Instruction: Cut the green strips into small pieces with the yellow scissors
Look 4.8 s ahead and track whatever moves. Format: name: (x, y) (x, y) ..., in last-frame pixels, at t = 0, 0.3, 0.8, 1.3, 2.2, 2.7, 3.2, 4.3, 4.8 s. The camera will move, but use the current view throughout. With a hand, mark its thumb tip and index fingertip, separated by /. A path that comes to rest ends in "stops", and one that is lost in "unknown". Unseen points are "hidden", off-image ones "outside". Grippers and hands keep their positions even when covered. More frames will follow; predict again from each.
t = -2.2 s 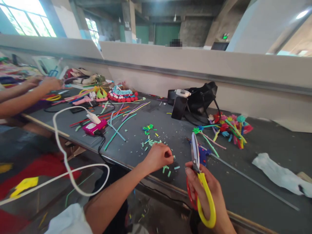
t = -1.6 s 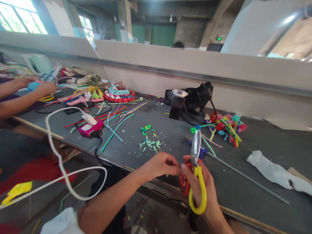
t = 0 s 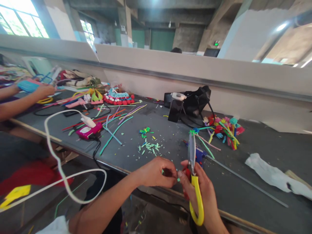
yellow and red handled scissors: (194, 178) (187, 179) (177, 180) (177, 180) (178, 181) (178, 178) (183, 179) (200, 174) (177, 182)
short light green strip piece: (178, 179) (167, 146) (168, 146) (171, 149) (171, 151) (172, 150) (177, 155) hidden (167, 146)
left hand: (174, 182)/(175, 184) (168, 151)/(166, 153) (169, 152)/(167, 154) (172, 156)/(171, 157) (172, 158)/(171, 158) (172, 156)/(172, 158) (178, 161)/(177, 162) (181, 179)/(184, 184) (167, 150)/(166, 152)
right hand: (179, 171)/(182, 166) (178, 174)/(182, 165) (169, 176)/(175, 168) (171, 174)/(175, 170) (174, 175)/(174, 174) (175, 173)/(174, 173) (179, 173)/(178, 174) (185, 167)/(189, 161) (169, 178)/(174, 169)

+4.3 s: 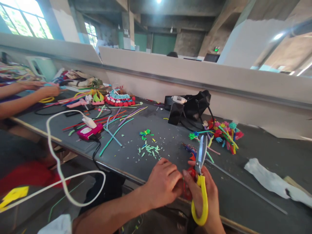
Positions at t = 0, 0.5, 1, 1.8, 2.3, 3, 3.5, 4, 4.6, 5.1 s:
yellow and red handled scissors: (200, 178) (176, 186) (177, 186) (181, 184) (201, 181) (182, 184) (176, 186) stops
short light green strip piece: hidden (168, 149) (170, 152) (171, 154) (182, 180) (170, 153) (170, 153) (171, 154) stops
left hand: (181, 183)/(184, 187) (168, 153)/(167, 155) (172, 158)/(170, 159) (172, 159)/(170, 161) (179, 184)/(179, 184) (171, 158)/(169, 160) (171, 158)/(169, 160) (172, 159)/(169, 161) stops
right hand: (185, 170)/(189, 165) (168, 182)/(174, 172) (170, 181)/(174, 173) (173, 178)/(175, 174) (185, 173)/(189, 165) (174, 179)/(179, 169) (170, 181)/(175, 172) (170, 181)/(173, 174) stops

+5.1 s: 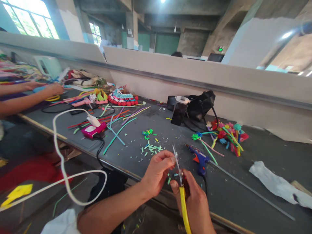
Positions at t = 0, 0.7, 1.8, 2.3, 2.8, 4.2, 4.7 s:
right hand: (174, 182)/(176, 177) (174, 183)/(177, 177) (174, 183)/(176, 184) stops

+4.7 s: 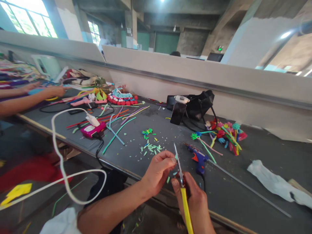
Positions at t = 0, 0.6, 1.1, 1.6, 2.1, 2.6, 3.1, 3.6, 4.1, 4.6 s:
yellow and red handled scissors: (183, 187) (183, 185) (187, 184) (185, 185) (185, 184) (187, 186) (202, 181) (203, 180) (207, 180) (200, 179)
short light green strip piece: (176, 157) (177, 155) (180, 157) (179, 158) (179, 158) (181, 160) (184, 166) hidden hidden hidden
left hand: (176, 162)/(174, 163) (178, 160)/(176, 161) (180, 163)/(178, 164) (180, 162)/(178, 164) (180, 163)/(177, 163) (182, 165)/(179, 165) (182, 171)/(182, 171) (184, 182)/(182, 184) (153, 145)/(155, 147) (167, 164)/(166, 167)
right hand: (174, 180)/(176, 183) (176, 177)/(176, 180) (178, 175)/(180, 181) (177, 178)/(177, 177) (176, 178)/(177, 179) (177, 178)/(177, 179) (188, 172)/(191, 165) (188, 172)/(192, 166) (193, 169)/(197, 164) (187, 171)/(189, 166)

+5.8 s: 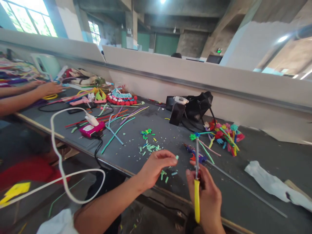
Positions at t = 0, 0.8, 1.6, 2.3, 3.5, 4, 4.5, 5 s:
yellow and red handled scissors: (197, 181) (179, 182) (202, 179) (202, 180) (177, 184) (178, 184) (197, 179) (198, 179)
short light green strip piece: (177, 158) (170, 151) (179, 164) (184, 176) (166, 150) (167, 150) (182, 176) (175, 160)
left hand: (178, 162)/(177, 162) (173, 154)/(171, 156) (179, 169)/(178, 169) (181, 178)/(181, 181) (168, 154)/(166, 154) (168, 154)/(166, 155) (180, 180)/(180, 179) (180, 181)/(183, 186)
right hand: (189, 172)/(191, 164) (181, 178)/(179, 167) (188, 171)/(192, 162) (187, 172)/(192, 165) (175, 178)/(174, 174) (176, 181)/(174, 176) (185, 171)/(186, 166) (184, 171)/(187, 168)

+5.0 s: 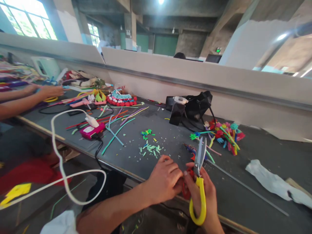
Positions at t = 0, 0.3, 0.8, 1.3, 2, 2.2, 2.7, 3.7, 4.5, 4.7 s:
yellow and red handled scissors: (198, 179) (187, 182) (176, 184) (177, 184) (196, 180) (198, 181) (198, 180) (176, 183) (190, 178) (193, 178)
short light green strip piece: (174, 160) (170, 151) (166, 148) (167, 151) (182, 174) (182, 176) (183, 172) (167, 149) (161, 140) (157, 142)
left hand: (180, 181)/(183, 185) (171, 156)/(169, 156) (167, 151)/(165, 151) (168, 153)/(166, 153) (177, 178)/(178, 178) (182, 181)/(180, 181) (181, 174)/(181, 177) (167, 152)/(166, 154) (159, 144)/(160, 146) (155, 146)/(158, 144)
right hand: (184, 170)/(187, 167) (178, 175)/(180, 171) (173, 177)/(173, 172) (174, 178)/(173, 177) (184, 171)/(185, 166) (183, 172)/(186, 168) (187, 170)/(187, 166) (174, 177)/(174, 173) (180, 171)/(180, 174) (182, 172)/(183, 173)

